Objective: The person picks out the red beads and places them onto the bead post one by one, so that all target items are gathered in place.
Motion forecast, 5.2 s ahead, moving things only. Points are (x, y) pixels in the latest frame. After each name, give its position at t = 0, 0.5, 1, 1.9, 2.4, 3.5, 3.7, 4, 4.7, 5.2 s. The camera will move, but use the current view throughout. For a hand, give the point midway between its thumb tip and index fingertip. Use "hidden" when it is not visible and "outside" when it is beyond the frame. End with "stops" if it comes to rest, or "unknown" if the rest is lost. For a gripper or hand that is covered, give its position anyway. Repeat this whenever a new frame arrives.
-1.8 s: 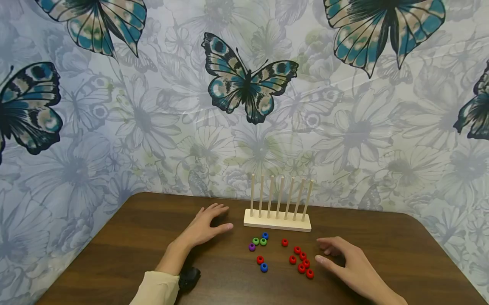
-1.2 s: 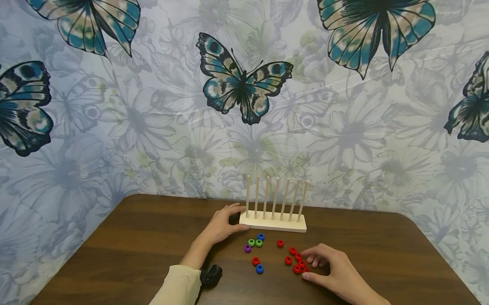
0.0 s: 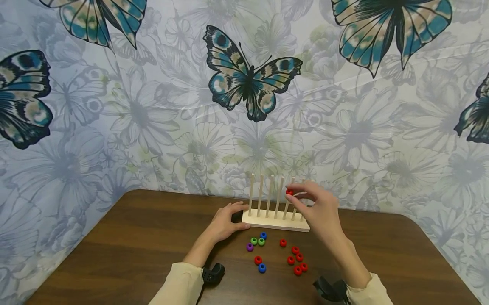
red bead: (290, 193) (272, 175) (267, 216) stops
red bead: (283, 243) (283, 243) (283, 243) (283, 243) (283, 243) (283, 242) (281, 238) (278, 225) (273, 174) (272, 178)
right hand: (281, 193) (264, 174) (267, 175) (320, 207) (303, 222) (271, 241) (271, 239) (269, 227) (264, 172) (263, 175)

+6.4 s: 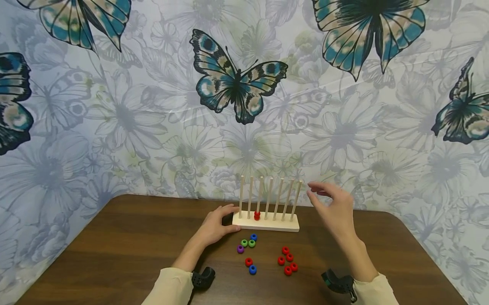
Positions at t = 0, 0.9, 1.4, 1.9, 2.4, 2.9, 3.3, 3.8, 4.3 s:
red bead: (286, 251) (286, 248) (286, 247) (285, 233) (276, 208) (263, 175) (261, 177) (257, 210) (257, 210)
right hand: (302, 189) (272, 247) (276, 248) (276, 235) (265, 209) (255, 176) (253, 176) (253, 176) (270, 186)

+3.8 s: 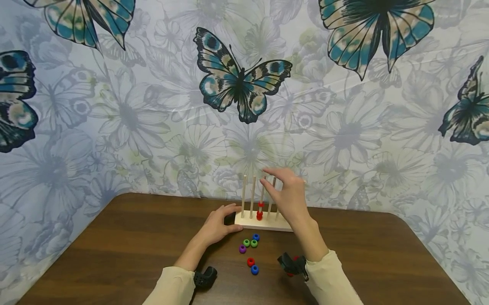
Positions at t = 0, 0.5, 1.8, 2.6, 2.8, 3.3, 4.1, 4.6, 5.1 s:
red bead: (284, 261) (284, 261) (283, 258) (282, 231) (277, 221) (268, 181) (264, 179) (261, 207) (261, 207)
right hand: (256, 175) (273, 186) (274, 258) (273, 232) (268, 221) (260, 181) (256, 177) (265, 182) (262, 203)

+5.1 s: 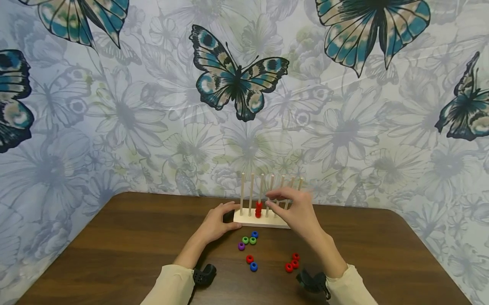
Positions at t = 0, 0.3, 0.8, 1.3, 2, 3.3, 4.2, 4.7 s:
red bead: (250, 259) (250, 259) (250, 259) (250, 261) (257, 223) (262, 178) (260, 202) (260, 202)
right hand: (260, 200) (253, 221) (243, 254) (240, 262) (248, 224) (254, 176) (298, 184) (306, 208)

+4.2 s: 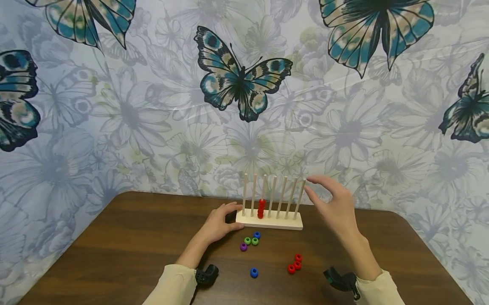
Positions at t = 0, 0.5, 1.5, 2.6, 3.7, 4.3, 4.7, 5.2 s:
red bead: (299, 258) (299, 258) (297, 257) (282, 208) (266, 176) (262, 196) stops
right hand: (301, 184) (309, 208) (288, 257) (275, 211) (257, 176) (272, 184) (285, 207) (288, 238)

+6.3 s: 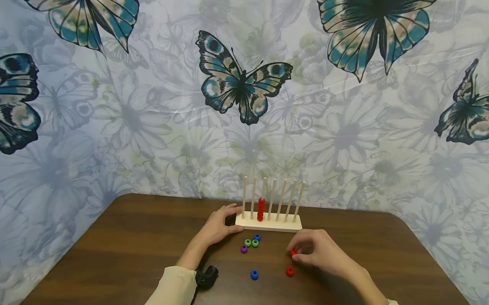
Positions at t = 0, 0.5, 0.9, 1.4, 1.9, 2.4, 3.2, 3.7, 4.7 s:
red bead: (293, 252) (286, 204) (276, 177) (265, 178) (264, 195) stops
red bead: (290, 271) (290, 271) (290, 271) (290, 271) (290, 271) (290, 271) (290, 267) (287, 259) (279, 182)
right hand: (283, 254) (278, 205) (268, 178) (255, 178) (281, 179) (290, 210) (277, 267) (277, 261) (268, 182)

